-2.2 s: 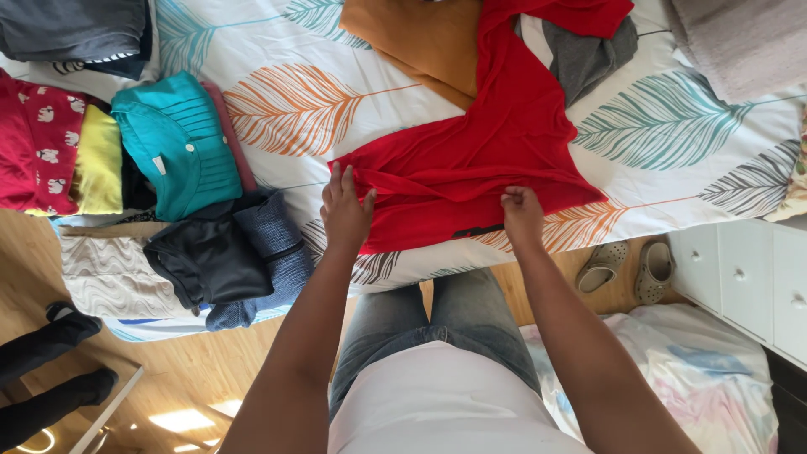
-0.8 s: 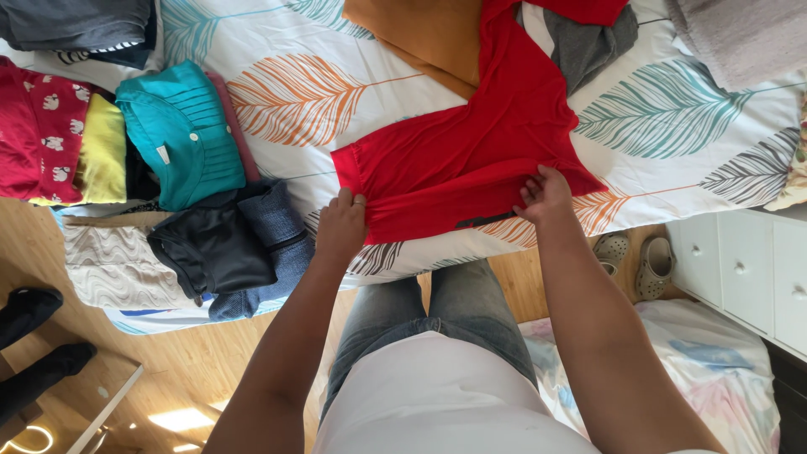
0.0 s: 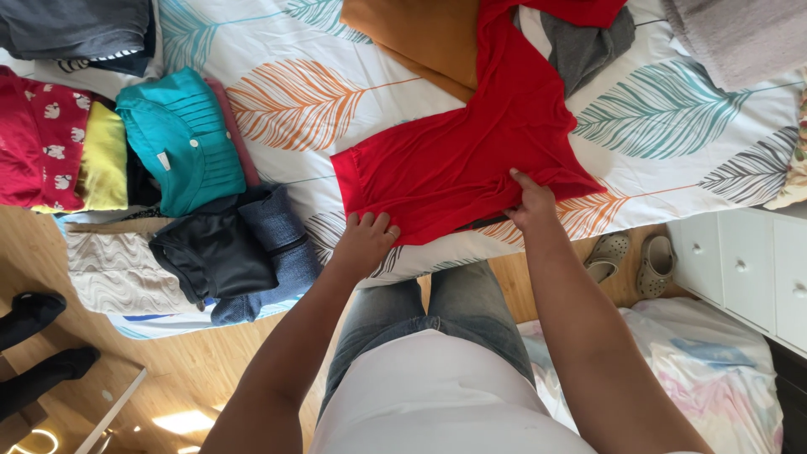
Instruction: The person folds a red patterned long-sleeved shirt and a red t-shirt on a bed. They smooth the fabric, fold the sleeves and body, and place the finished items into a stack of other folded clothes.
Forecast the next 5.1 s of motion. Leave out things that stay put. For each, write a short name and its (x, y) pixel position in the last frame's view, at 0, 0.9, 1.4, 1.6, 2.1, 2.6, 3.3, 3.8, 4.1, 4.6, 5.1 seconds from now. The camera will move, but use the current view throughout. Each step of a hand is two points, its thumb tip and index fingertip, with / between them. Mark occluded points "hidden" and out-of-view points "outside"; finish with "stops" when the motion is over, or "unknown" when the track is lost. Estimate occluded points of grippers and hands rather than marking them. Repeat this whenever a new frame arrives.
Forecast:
red long-sleeved shirt: (477, 156) (477, 157) (470, 155) (468, 156) (472, 161) (471, 161) (472, 153) (472, 153) (469, 158) (462, 160) (457, 165)
left hand: (381, 243)/(390, 231) (344, 226)/(348, 200) (345, 231)/(348, 215) (346, 231)/(344, 214) (463, 198)/(462, 193) (484, 193)/(485, 191) (475, 171)/(473, 173) (472, 180)/(477, 169) (425, 199)/(417, 181) (353, 234)/(340, 230) (419, 225)/(404, 222)
right hand: (514, 165)/(534, 177) (533, 193)/(529, 185) (558, 185)/(586, 194) (523, 181)/(541, 173) (538, 205)/(542, 217) (538, 201)/(538, 210) (554, 208)/(551, 208) (537, 211)/(559, 209) (504, 212)/(510, 196) (467, 221)/(473, 192) (404, 251)/(410, 213)

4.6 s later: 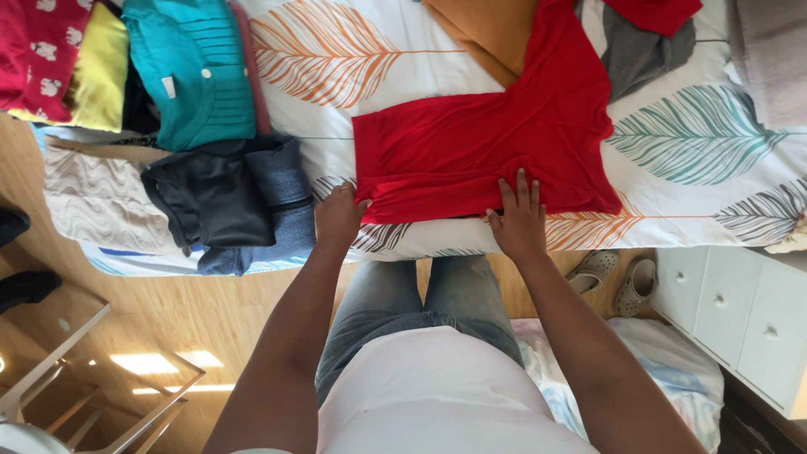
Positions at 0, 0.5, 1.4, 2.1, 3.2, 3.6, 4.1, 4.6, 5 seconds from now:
red long-sleeved shirt: (498, 146) (496, 150) (486, 158) (485, 176) (488, 188) (487, 180) (482, 179) (493, 188) (490, 176)
left hand: (367, 202)/(353, 196) (443, 206)/(427, 199) (372, 143)/(368, 116) (371, 159)/(368, 150) (372, 181)/(343, 171) (354, 168)/(345, 164) (374, 160)/(353, 149) (549, 121)/(513, 105) (450, 136)/(433, 108)
right hand: (490, 210)/(502, 182) (421, 230)/(433, 192) (571, 101)/(593, 81) (591, 159)/(595, 148) (608, 160)/(634, 139) (631, 146)/(635, 144) (575, 130)/(602, 118) (529, 191)/(525, 176) (508, 217)/(483, 196)

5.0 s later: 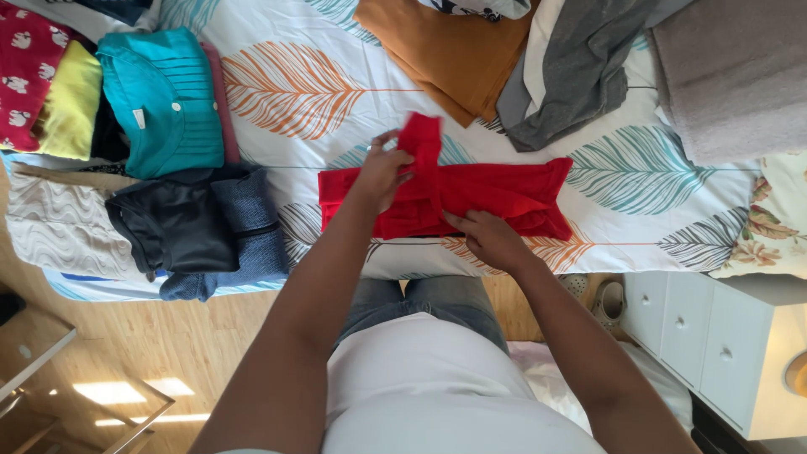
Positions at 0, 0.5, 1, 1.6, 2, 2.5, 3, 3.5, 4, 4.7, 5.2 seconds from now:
red long-sleeved shirt: (451, 195) (452, 196) (446, 194) (454, 199) (454, 193) (478, 198) (486, 199) (489, 198) (481, 198) (496, 204) (447, 179)
left hand: (412, 158)/(397, 133) (360, 199)/(381, 193) (404, 211)/(425, 207) (438, 222)/(451, 171) (359, 195)/(314, 192) (423, 209)/(406, 195) (410, 203)/(411, 196) (426, 212)/(415, 198) (438, 216)/(430, 211) (486, 210)/(463, 196) (457, 217)/(439, 186)
right hand: (470, 235)/(446, 215) (462, 241)/(440, 215) (450, 222)/(455, 223) (469, 217)/(476, 189) (438, 236)/(434, 200) (429, 235)/(432, 196) (449, 218)/(455, 193) (427, 230)/(443, 193) (438, 222)/(455, 189) (522, 219)/(528, 208) (431, 201)/(464, 183)

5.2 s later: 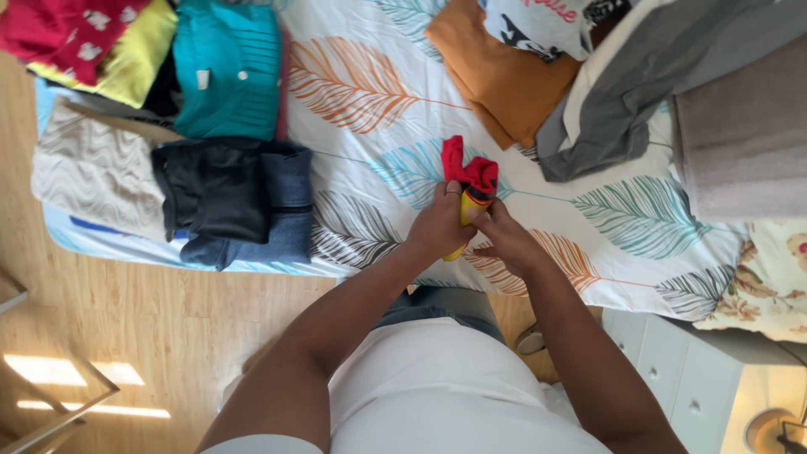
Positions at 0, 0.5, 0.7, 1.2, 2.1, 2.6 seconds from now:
red long-sleeved shirt: (470, 189) (403, 189) (387, 205) (337, 221) (312, 183) (339, 145)
left hand: (472, 227)/(458, 196) (388, 213)/(347, 177) (359, 228)/(342, 196) (323, 245)/(311, 211) (278, 204)/(296, 194) (312, 156)/(321, 151)
right hand: (462, 203)/(483, 196) (449, 173)/(433, 185) (436, 179)/(414, 186) (356, 196)/(363, 186) (343, 156)/(357, 146) (368, 138)/(377, 149)

